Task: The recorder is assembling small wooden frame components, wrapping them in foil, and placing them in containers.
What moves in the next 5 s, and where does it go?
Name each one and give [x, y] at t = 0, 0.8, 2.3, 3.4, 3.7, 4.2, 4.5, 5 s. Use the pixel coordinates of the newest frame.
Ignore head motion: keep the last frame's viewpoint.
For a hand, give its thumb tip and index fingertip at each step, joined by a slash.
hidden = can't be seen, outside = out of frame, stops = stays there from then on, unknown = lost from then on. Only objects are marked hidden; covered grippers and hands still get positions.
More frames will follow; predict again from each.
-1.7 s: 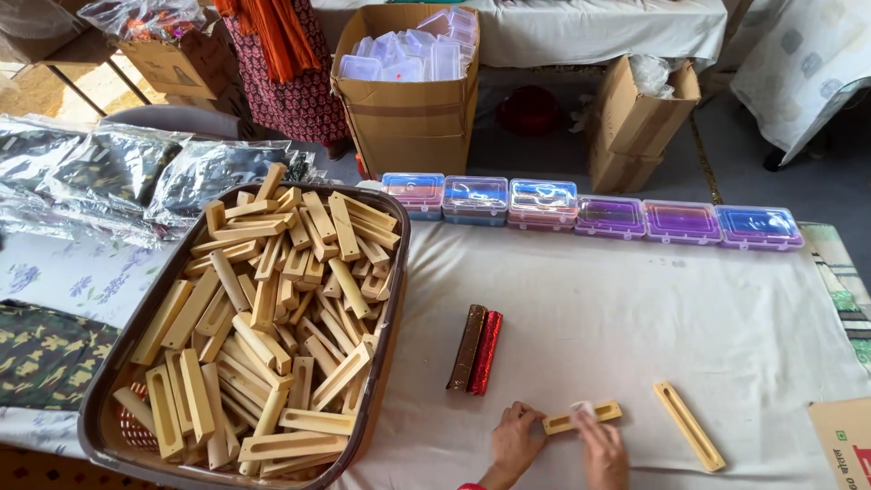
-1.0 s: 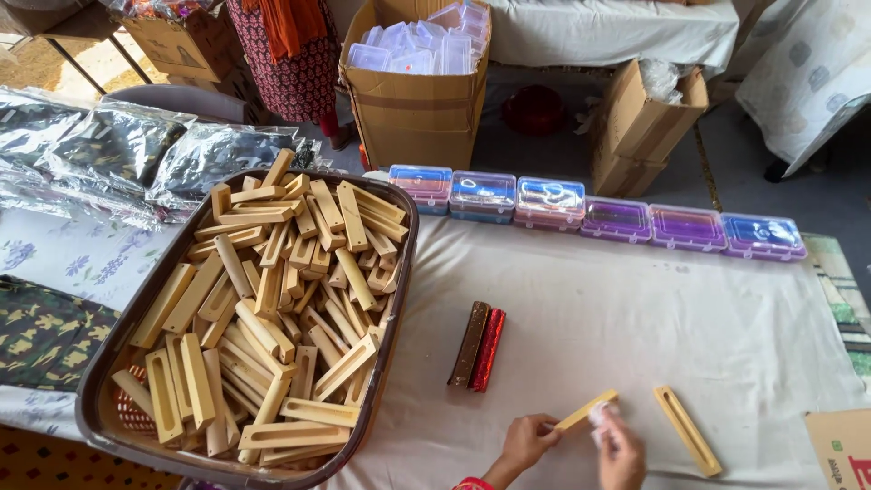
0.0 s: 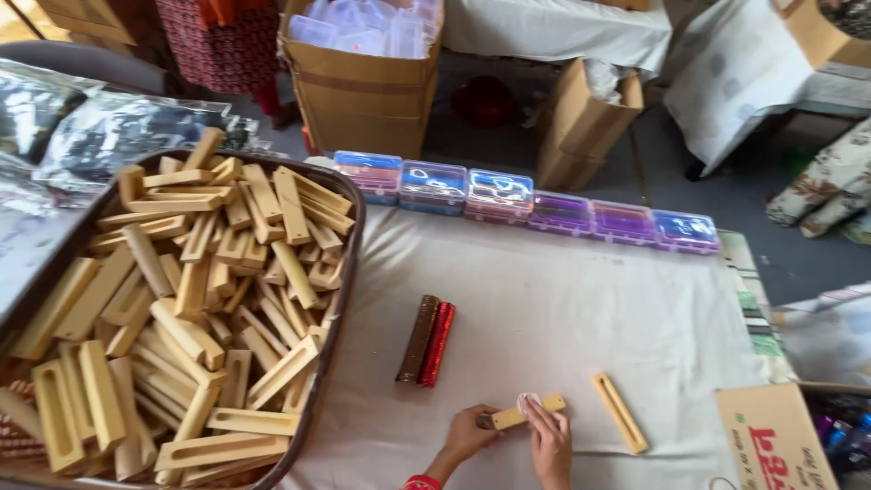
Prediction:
small white cloth: [528, 404] [510, 411] [566, 399] [540, 418] [523, 421] [539, 413] [504, 410] [516, 411]
left hand: [501, 435]/[499, 412] [500, 435]/[500, 415] [504, 416]/[505, 411] [502, 402]/[507, 427] [496, 404]/[502, 427] stops
right hand: [531, 425]/[525, 400] [518, 431]/[509, 408] [570, 404]/[565, 382] [535, 419]/[534, 410] [529, 431]/[524, 415] [541, 434]/[536, 407] [512, 429]/[512, 401] [521, 436]/[516, 408]

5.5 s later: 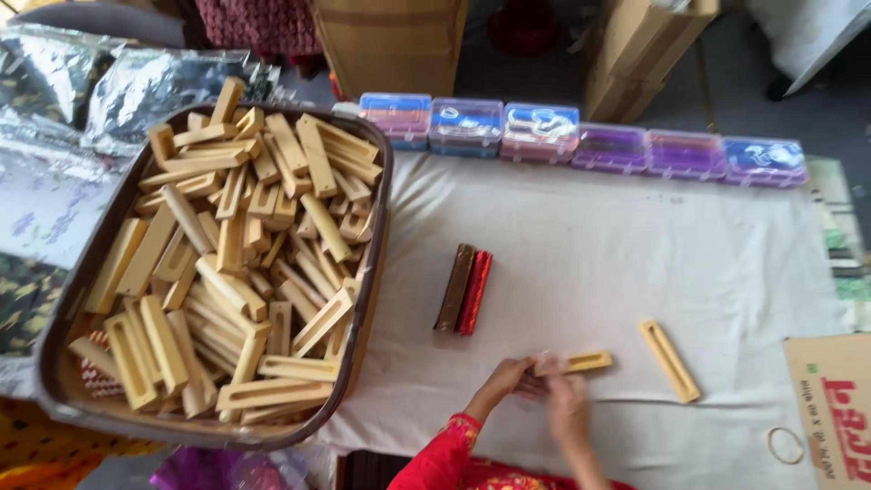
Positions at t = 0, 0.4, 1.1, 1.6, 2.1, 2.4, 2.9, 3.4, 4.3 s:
slotted wooden frame piece: [573, 363] [566, 354] [573, 359] [572, 358] [573, 351] [573, 350] [573, 350] [574, 352] [575, 342]
small white cloth: [548, 363] [582, 350] [555, 367] [619, 364] [562, 348] [564, 346] [562, 353] [610, 353] [617, 346]
left hand: [534, 354]/[541, 371] [527, 348]/[534, 366] [533, 348]/[541, 368] [542, 364]/[528, 347] [535, 346]/[540, 347] [539, 351]/[541, 342] [540, 354]/[542, 342] [544, 357]/[542, 348] [547, 350]/[542, 338]
right hand: [562, 384]/[556, 354] [573, 369]/[567, 348] [558, 375]/[553, 359] [633, 361]/[627, 354] [562, 364]/[555, 342] [569, 360]/[565, 338] [573, 374]/[567, 347] [615, 358]/[616, 334] [620, 347]/[621, 328]

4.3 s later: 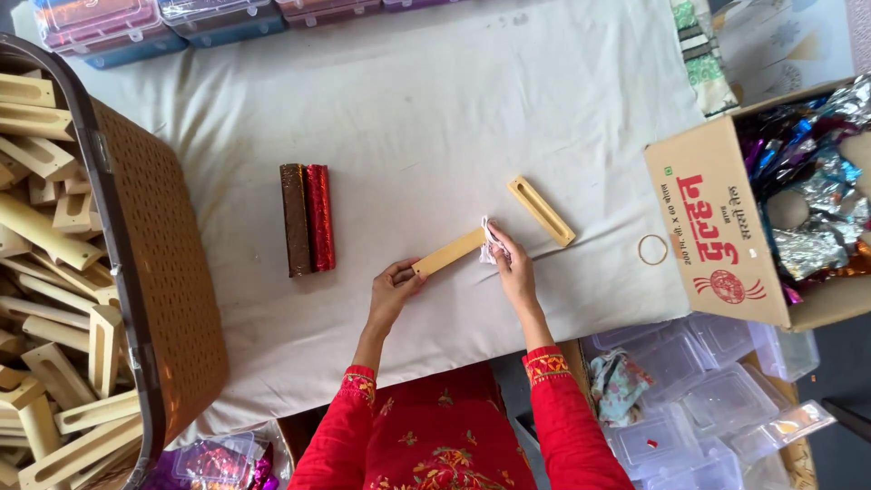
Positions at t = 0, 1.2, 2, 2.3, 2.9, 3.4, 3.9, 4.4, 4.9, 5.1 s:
slotted wooden frame piece: [450, 252] [462, 262] [455, 262] [459, 263] [461, 277] [444, 280] [439, 277] [444, 273] [445, 262] [451, 259]
small white cloth: [491, 244] [499, 254] [491, 252] [432, 285] [434, 289] [476, 260] [461, 265] [471, 263] [467, 257] [448, 268]
left hand: [423, 274]/[418, 259] [433, 288]/[430, 270] [429, 287]/[422, 273] [424, 292]/[418, 283] [426, 302]/[420, 291] [424, 301]/[417, 289] [412, 310]/[409, 299] [421, 295]/[409, 280] [414, 282]/[411, 269] [416, 281]/[414, 268]
right hand: [494, 244]/[491, 223] [504, 259]/[498, 236] [498, 257]/[490, 233] [453, 291]/[438, 270] [448, 307]/[428, 291] [486, 258]/[477, 245] [470, 281]/[457, 265] [471, 271]/[465, 254] [469, 266]/[454, 247] [451, 280]/[440, 258]

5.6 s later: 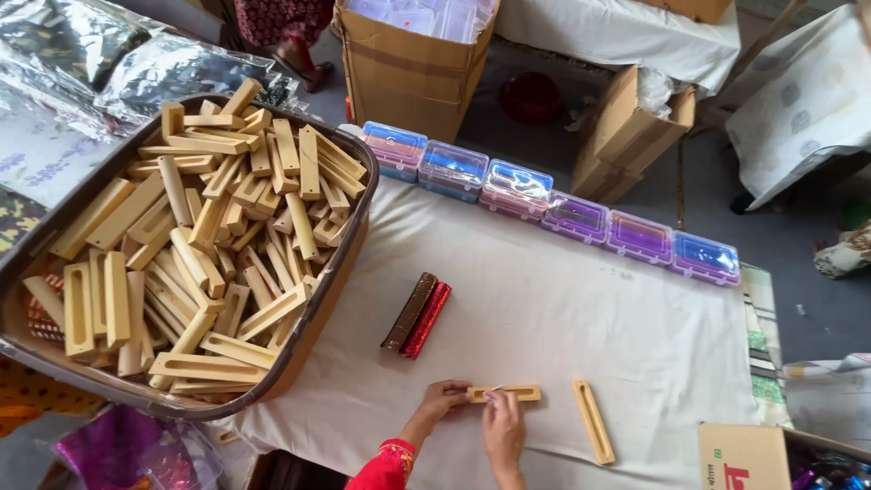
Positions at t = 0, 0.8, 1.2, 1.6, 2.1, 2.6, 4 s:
small white cloth: [494, 396] [522, 408] [494, 402] [478, 398] [484, 400] [492, 397] [706, 470]
right hand: [490, 402]/[490, 393] [516, 406]/[519, 398] [496, 419]/[493, 392] [486, 420]/[478, 391] [491, 419]/[486, 392] [498, 406]/[495, 391] [581, 406]/[608, 391]

